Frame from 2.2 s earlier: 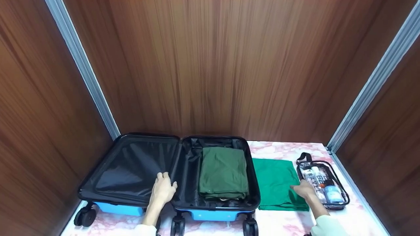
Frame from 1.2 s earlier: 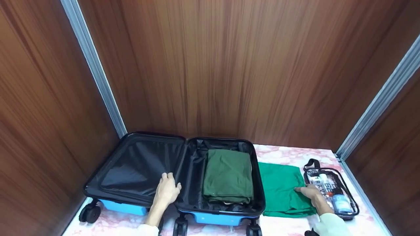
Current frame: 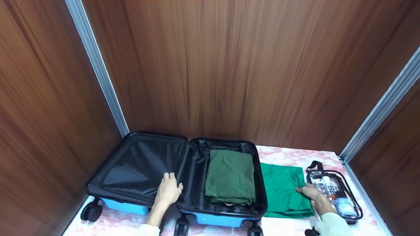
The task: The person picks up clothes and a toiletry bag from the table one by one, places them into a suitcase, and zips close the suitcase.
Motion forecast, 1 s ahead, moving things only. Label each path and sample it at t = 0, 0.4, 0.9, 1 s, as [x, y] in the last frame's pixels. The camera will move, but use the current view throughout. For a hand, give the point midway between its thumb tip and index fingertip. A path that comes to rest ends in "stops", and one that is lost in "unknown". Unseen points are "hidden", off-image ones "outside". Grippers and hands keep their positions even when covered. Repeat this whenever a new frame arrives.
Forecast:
right hand: [298, 186] [298, 182] [298, 174] unknown

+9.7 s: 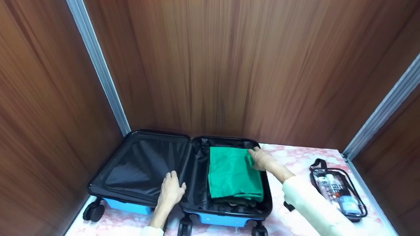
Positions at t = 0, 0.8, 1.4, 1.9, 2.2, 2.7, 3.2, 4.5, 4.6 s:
right hand: [254, 158] [255, 183] [310, 175] [359, 190] unknown

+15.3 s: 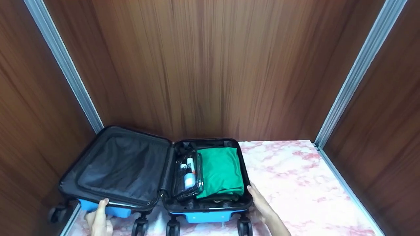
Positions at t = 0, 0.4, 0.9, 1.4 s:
blue hard-shell suitcase: [164, 176] [163, 172] [163, 164] [177, 159]
left hand: [111, 195] [100, 188] [117, 172] [154, 166]

